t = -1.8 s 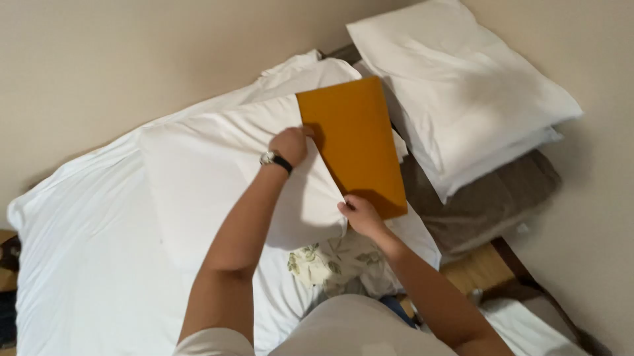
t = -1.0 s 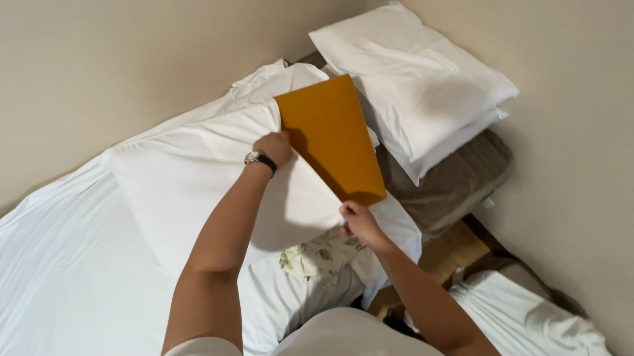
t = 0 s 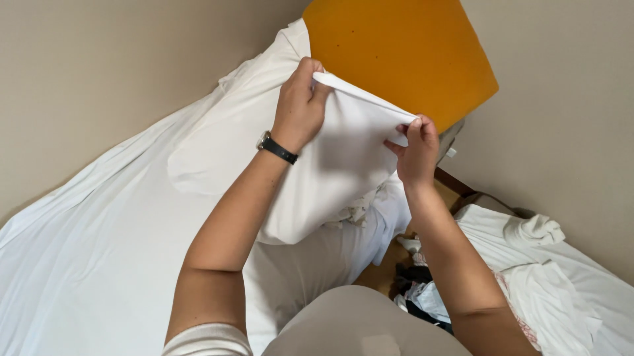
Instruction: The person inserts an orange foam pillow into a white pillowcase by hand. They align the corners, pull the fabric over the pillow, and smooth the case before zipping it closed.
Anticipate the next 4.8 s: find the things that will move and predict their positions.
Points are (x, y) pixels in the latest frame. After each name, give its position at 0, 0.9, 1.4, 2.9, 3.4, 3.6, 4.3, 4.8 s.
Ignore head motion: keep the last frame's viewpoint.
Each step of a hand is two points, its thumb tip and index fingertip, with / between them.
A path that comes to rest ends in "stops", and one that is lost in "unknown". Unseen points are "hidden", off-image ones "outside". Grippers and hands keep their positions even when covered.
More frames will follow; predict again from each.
orange foam pillow: (396, 57) (319, 154) (325, 200) outside outside outside outside outside
white pillowcase: (297, 153) (275, 257) (253, 306) outside outside outside outside outside
left hand: (326, 82)/(318, 83) (258, 219)/(255, 215) (239, 275)/(234, 277) outside (175, 345)/(179, 343) outside outside outside
right hand: (418, 120)/(412, 124) (358, 218)/(353, 218) (349, 277)/(343, 282) outside outside outside outside outside

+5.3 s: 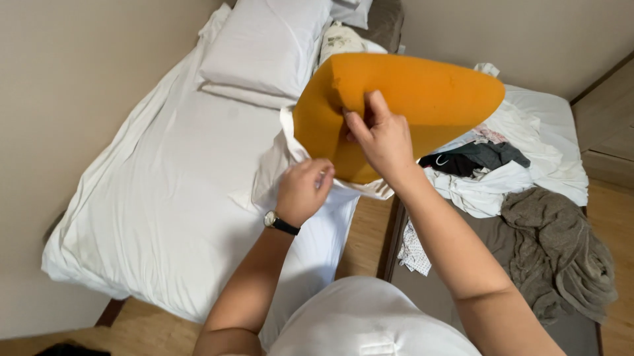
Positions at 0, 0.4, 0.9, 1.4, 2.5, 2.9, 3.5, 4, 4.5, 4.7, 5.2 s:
orange foam pillow: (394, 107) (394, 104) (395, 99) (367, 101) (329, 104) (311, 106) (283, 103) (250, 123) (255, 106) (274, 99) (278, 107)
white pillowcase: (292, 173) (304, 176) (327, 178) (323, 177) (300, 183) (298, 183) (282, 187) (271, 200) (279, 180) (284, 176) (281, 184)
left hand: (334, 172)/(332, 167) (334, 165)/(330, 171) (338, 151)/(339, 149) (314, 149)/(315, 149) (344, 166)/(344, 162) (331, 169)/(328, 169) (359, 145)/(360, 117) (370, 131)/(343, 86) (343, 139)/(340, 126) (353, 142)/(352, 126) (373, 146)/(375, 125)
right hand: (350, 115)/(361, 109) (344, 121)/(356, 111) (351, 131)/(356, 104) (365, 166)/(367, 161) (366, 160)/(367, 157) (396, 142)/(394, 146) (378, 146)/(378, 147) (367, 150)/(365, 149) (372, 132)/(370, 133) (370, 142)/(370, 143) (377, 154)/(380, 150)

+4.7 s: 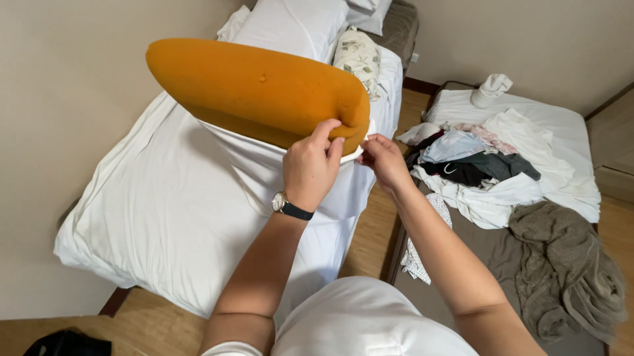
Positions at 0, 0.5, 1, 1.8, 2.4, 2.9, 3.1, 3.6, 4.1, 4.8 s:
orange foam pillow: (266, 97) (269, 105) (266, 110) (264, 109) (281, 113) (276, 124) (291, 118) (298, 122) (307, 119) (337, 124)
white pillowcase: (275, 173) (274, 181) (274, 184) (268, 187) (282, 186) (283, 198) (285, 195) (299, 197) (302, 197) (308, 203)
left hand: (338, 140)/(338, 125) (356, 144)/(359, 123) (354, 148)/(355, 127) (356, 149)/(356, 112) (361, 156)/(357, 143) (361, 151)/(355, 141) (373, 154)/(369, 144) (387, 153)/(386, 142) (394, 154)/(398, 141) (274, 173)/(281, 167)
right hand: (361, 142)/(361, 143) (368, 155)/(372, 151) (367, 139)/(379, 126) (368, 138)/(377, 125) (384, 160)/(382, 159) (388, 156)/(387, 155) (388, 163)/(394, 151) (393, 147)/(399, 139) (399, 142)/(404, 138) (429, 148)/(427, 150)

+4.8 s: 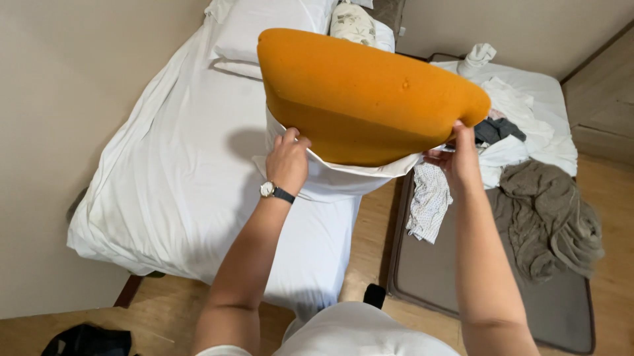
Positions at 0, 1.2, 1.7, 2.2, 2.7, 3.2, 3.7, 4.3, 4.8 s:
orange foam pillow: (365, 101) (388, 106) (404, 91) (384, 82) (378, 77) (385, 77) (383, 88) (385, 94) (392, 97)
white pillowcase: (337, 182) (333, 183) (332, 174) (300, 161) (291, 151) (292, 163) (292, 168) (296, 170) (284, 171)
left hand: (303, 153)/(309, 147) (311, 148)/(315, 149) (330, 144)/(333, 143) (279, 106)/(280, 107) (290, 101)/(295, 106) (299, 98)/(302, 103) (288, 108)/(286, 108) (282, 109)/(288, 114) (294, 103)/(293, 124)
right hand: (457, 123)/(450, 125) (338, 149)/(339, 131) (345, 148)/(346, 143) (329, 142)/(338, 140) (317, 111)/(329, 88) (311, 119)/(330, 110) (308, 110)/(326, 102) (306, 120)/(302, 93) (299, 138)/(303, 122)

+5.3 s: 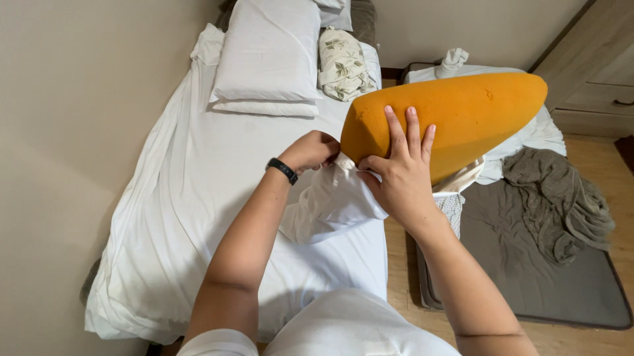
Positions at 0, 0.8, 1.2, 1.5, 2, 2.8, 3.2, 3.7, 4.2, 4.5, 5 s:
orange foam pillow: (438, 123) (418, 118) (408, 119) (401, 114) (399, 109) (400, 106) (395, 105) (397, 103) (360, 114) (356, 124) (346, 117)
white pillowcase: (335, 203) (323, 201) (326, 206) (340, 203) (349, 203) (356, 203) (353, 198) (354, 199) (347, 199) (350, 206) (334, 206)
left hand: (337, 150)/(335, 161) (326, 120)/(332, 119) (310, 117)/(315, 116) (316, 151)/(308, 132) (335, 166)/(333, 160) (343, 172)/(344, 169) (324, 167)/(330, 166) (325, 169)/(330, 167) (324, 169)/(318, 146) (374, 185)/(371, 169) (379, 188)/(376, 159)
right hand: (359, 173)/(362, 167) (356, 180)/(360, 176) (372, 151)/(374, 161) (371, 146)/(362, 161) (348, 172)/(349, 162) (349, 179)/(357, 170) (392, 160)/(396, 157) (399, 161)/(398, 145) (391, 169)/(389, 164) (384, 174)/(382, 169) (388, 180)/(383, 178)

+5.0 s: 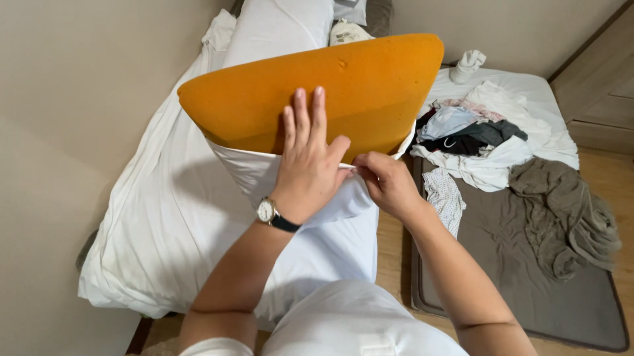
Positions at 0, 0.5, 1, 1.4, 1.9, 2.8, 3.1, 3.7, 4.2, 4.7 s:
orange foam pillow: (317, 103) (313, 98) (323, 103) (307, 105) (305, 114) (279, 116) (277, 117) (269, 130) (273, 128) (304, 126)
white pillowcase: (302, 190) (305, 188) (304, 190) (307, 189) (314, 186) (316, 187) (315, 188) (314, 208) stops
left hand: (346, 175)/(341, 145) (339, 169)/(337, 163) (351, 162)/(348, 160) (373, 134)/(355, 92) (342, 145)/(335, 148) (300, 139)/(291, 149) (299, 139)/(289, 150) (341, 168)/(321, 129) (350, 164)/(344, 132) (389, 169)/(372, 154)
right hand: (359, 168)/(354, 166) (355, 172)/(357, 165) (370, 160)/(371, 154) (373, 150)/(377, 150) (372, 140)/(370, 146) (383, 161)/(390, 139) (379, 170)/(383, 154) (379, 173)/(373, 173) (376, 159)/(384, 172) (389, 202)/(387, 191)

